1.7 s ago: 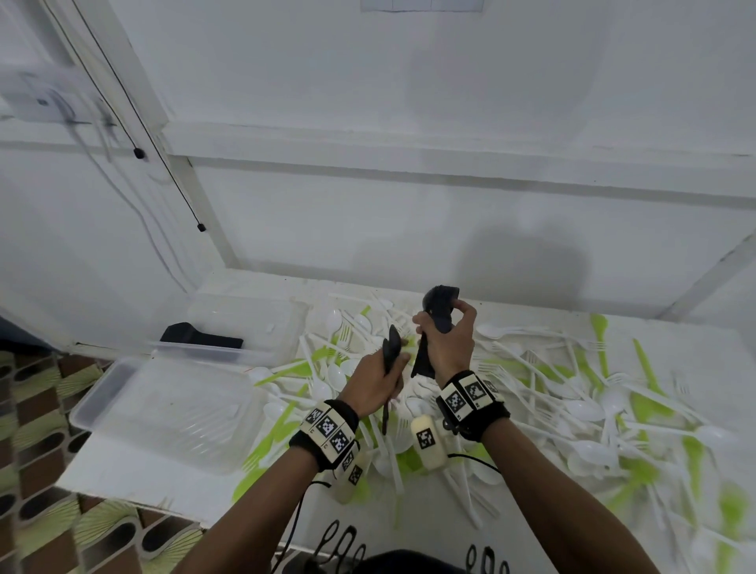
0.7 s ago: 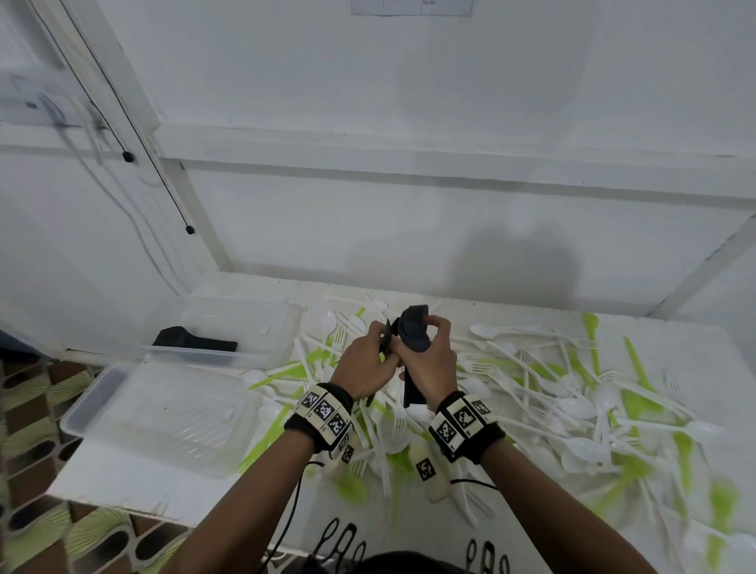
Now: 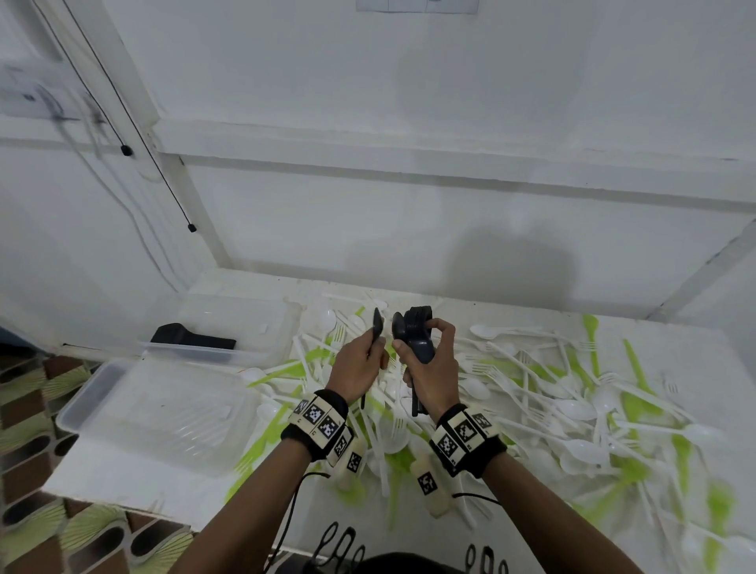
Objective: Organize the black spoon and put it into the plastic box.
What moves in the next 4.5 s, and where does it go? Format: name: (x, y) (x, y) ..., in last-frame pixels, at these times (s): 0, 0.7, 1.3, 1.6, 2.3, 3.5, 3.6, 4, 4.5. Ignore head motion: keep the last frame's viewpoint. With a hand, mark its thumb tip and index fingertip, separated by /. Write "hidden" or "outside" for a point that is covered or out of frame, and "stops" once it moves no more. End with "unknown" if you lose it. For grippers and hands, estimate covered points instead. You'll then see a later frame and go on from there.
stack of black plastic spoons: (418, 346) (428, 348) (419, 350) (416, 359) (418, 351) (404, 363) (402, 364) (398, 366) (403, 372)
black plastic spoon: (373, 343) (382, 353) (378, 357) (380, 376) (373, 345) (382, 380) (380, 381) hidden hidden
left hand: (382, 336)/(390, 338) (386, 334)/(390, 331) (380, 330)/(393, 348) (387, 351)/(380, 337) (369, 345)/(382, 333) (388, 348)/(385, 322) (388, 349)/(384, 323) (364, 330)/(378, 329) (340, 386)/(324, 364)
right hand: (398, 342)/(425, 326) (411, 342)/(437, 332) (402, 344)/(426, 331) (399, 354)/(421, 342) (406, 350)/(424, 334) (395, 350)/(406, 337) (393, 352)/(402, 340) (382, 364)/(397, 340) (388, 368)/(404, 345)

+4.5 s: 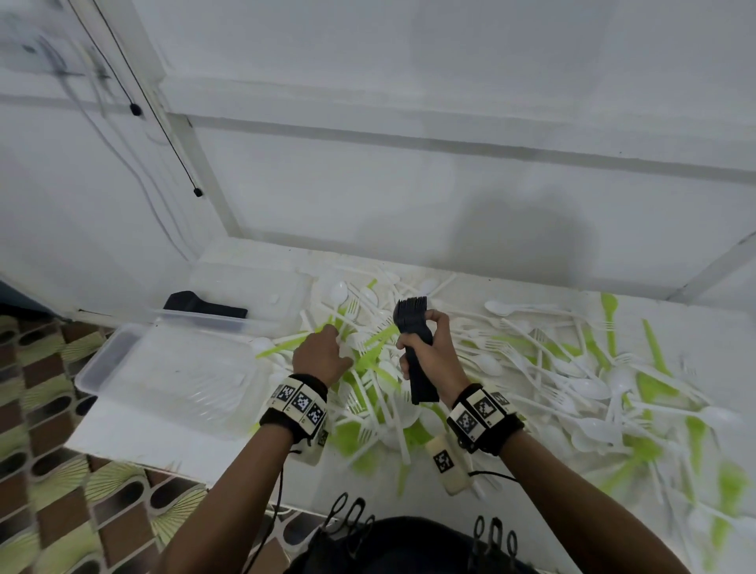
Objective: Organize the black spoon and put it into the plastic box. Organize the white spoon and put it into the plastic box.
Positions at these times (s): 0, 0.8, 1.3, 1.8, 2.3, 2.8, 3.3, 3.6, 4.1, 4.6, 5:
stack of black plastic spoons: (416, 346) (409, 356) (410, 354) (413, 355) (404, 358) (411, 349) (357, 331) (248, 328) (125, 367) (144, 391) (144, 391)
bunch of white plastic spoons: hidden (345, 343) (324, 328) (327, 329) (338, 344) (354, 342) (309, 366) (168, 374) (33, 386) (57, 387) (107, 362)
left hand: (351, 358)/(335, 336) (351, 330)/(340, 313) (325, 328)/(303, 325) (300, 341)/(325, 347) (340, 352)/(340, 349) (363, 323)/(349, 331) (301, 385)/(324, 389) (167, 385)/(182, 372) (47, 427)/(61, 386) (77, 419)/(85, 386) (107, 400)/(136, 385)
right hand: (401, 342)/(417, 319) (396, 346)/(408, 332) (396, 344)/(408, 329) (400, 345)/(413, 330) (411, 337)/(412, 335) (415, 326)/(406, 340) (338, 314)/(348, 321) (222, 320)/(254, 311) (124, 386)/(147, 345) (147, 370)/(147, 360) (189, 352)/(166, 360)

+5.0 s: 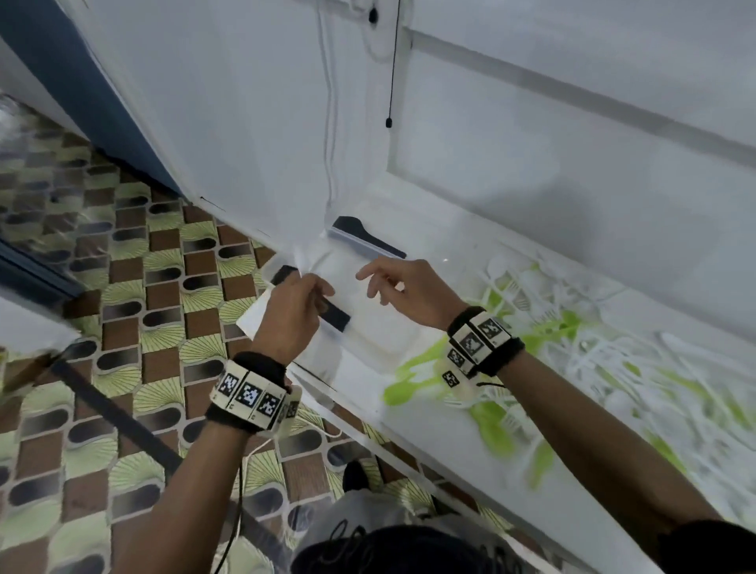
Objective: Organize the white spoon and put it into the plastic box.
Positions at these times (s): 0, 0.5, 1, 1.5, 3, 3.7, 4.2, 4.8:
bunch of white plastic spoons: (310, 266) (426, 296) (429, 283) (429, 263) (448, 293) (455, 296) (498, 267) (487, 270)
bunch of white plastic spoons: hidden hidden hidden (461, 307) (558, 284) (564, 294) (557, 304) (578, 264)
left hand: (301, 300)/(327, 296) (410, 325)/(438, 308) (422, 310)/(444, 304) (420, 289)/(441, 283) (448, 325)/(451, 313) (446, 324)/(452, 320) (502, 290)/(499, 286) (483, 299)/(506, 294)
right hand: (385, 283)/(366, 284) (497, 324)/(482, 323) (448, 330)/(444, 309) (474, 328)/(465, 334) (560, 303)/(540, 301) (563, 310)/(544, 306) (539, 314)/(524, 314) (567, 277)/(560, 262)

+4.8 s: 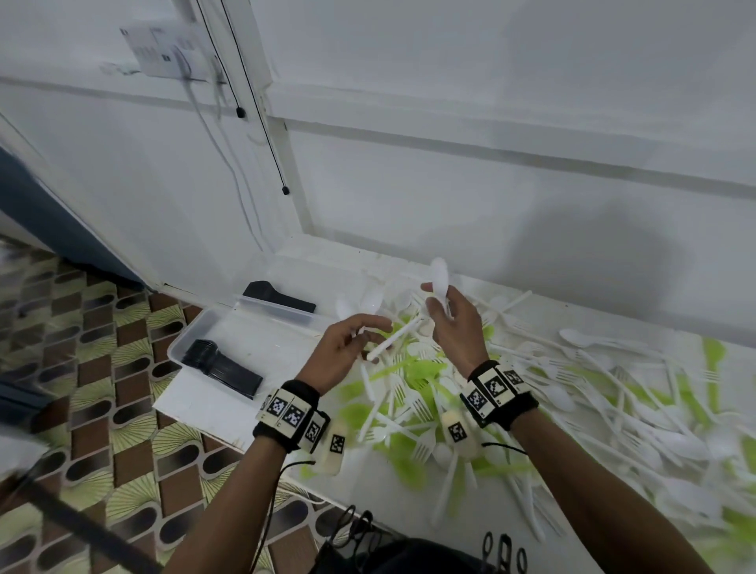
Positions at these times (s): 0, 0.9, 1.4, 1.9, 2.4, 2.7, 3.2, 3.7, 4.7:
bunch of white plastic spoons: (360, 308) (376, 289) (327, 300) (342, 314) (382, 327) (385, 372) (374, 356) (387, 325) (427, 333)
bunch of white plastic spoons: (441, 285) (394, 335) (412, 285) (398, 294) (457, 268) (457, 289) (448, 286) (444, 305) (494, 337)
left hand: (362, 335)/(383, 326) (382, 299)/(395, 310) (333, 326)/(350, 327) (338, 348)/(358, 345) (380, 344)/(372, 360) (395, 403)/(370, 395) (372, 369)/(353, 387) (394, 329)/(408, 342) (420, 349)/(415, 336)
right hand: (435, 299)/(425, 286) (398, 349)/(381, 362) (401, 288)/(406, 294) (396, 307)/(410, 312) (444, 274)/(451, 275) (445, 299)/(442, 307) (446, 289)/(430, 294) (438, 308)/(428, 309) (493, 358)/(468, 346)

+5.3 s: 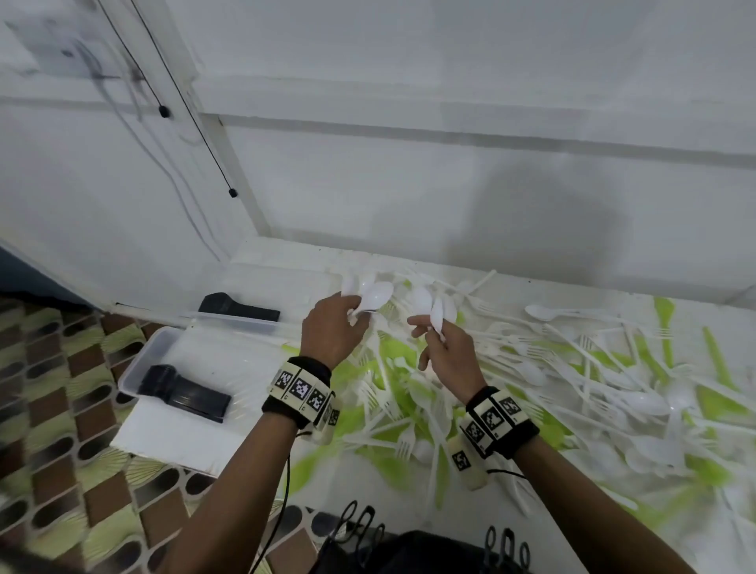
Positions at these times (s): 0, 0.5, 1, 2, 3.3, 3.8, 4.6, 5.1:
bunch of white plastic spoons: (367, 298) (343, 289) (351, 303) (387, 355) (376, 353) (314, 339) (304, 339) (323, 336)
bunch of white plastic spoons: (433, 311) (404, 310) (421, 316) (457, 353) (473, 368) (387, 419) (425, 375) (416, 397)
left hand: (366, 313)/(363, 315) (369, 299)/(363, 310) (368, 303)/(365, 325) (383, 378)/(408, 388) (395, 363)/(388, 386) (343, 351)/(331, 360) (343, 355)/(323, 358) (349, 360)/(349, 357)
right hand: (434, 330)/(414, 324) (388, 325)/(387, 327) (415, 332)/(415, 342) (456, 381)/(452, 378) (471, 391)/(455, 399) (393, 464)/(396, 440) (409, 390)/(412, 396) (426, 416)/(407, 415)

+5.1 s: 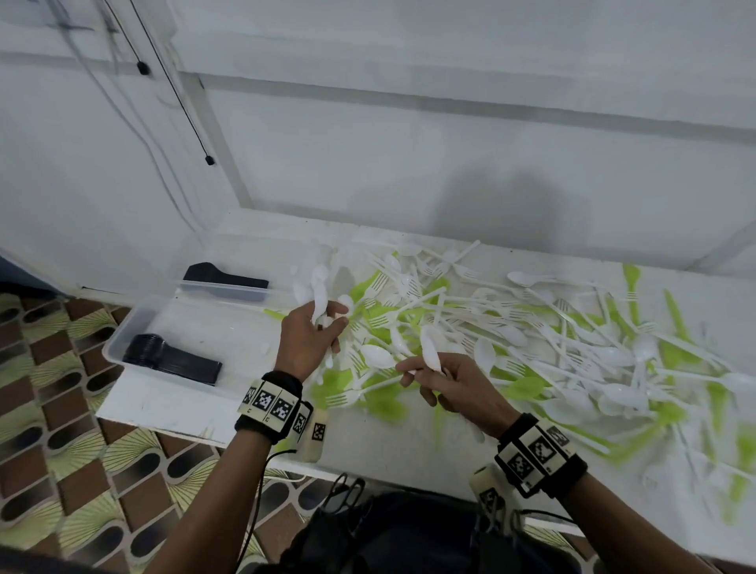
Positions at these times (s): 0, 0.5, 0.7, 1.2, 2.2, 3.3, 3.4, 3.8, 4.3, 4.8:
bunch of white plastic spoons: (317, 298) (329, 308) (322, 312) (336, 301) (319, 323) (325, 330) (328, 329) (326, 324) (342, 304) (332, 292)
bunch of white plastic spoons: (410, 352) (421, 324) (421, 318) (406, 315) (415, 324) (417, 337) (416, 336) (411, 330) (413, 303) (397, 236)
left hand: (343, 321)/(343, 318) (333, 329)/(353, 336) (335, 332)/(349, 343) (368, 316)/(362, 323) (337, 337)/(341, 342) (329, 374)/(319, 375) (342, 367)/(321, 369) (336, 340)/(314, 358) (359, 322)/(351, 338) (350, 314)/(357, 312)
right hand: (420, 369)/(402, 368) (435, 350)/(422, 355) (429, 345)/(423, 354) (407, 355)/(393, 332) (418, 346)/(399, 355) (407, 354)/(398, 364) (406, 354)/(398, 364) (400, 347)/(392, 356) (405, 322)/(395, 329) (401, 255)/(408, 262)

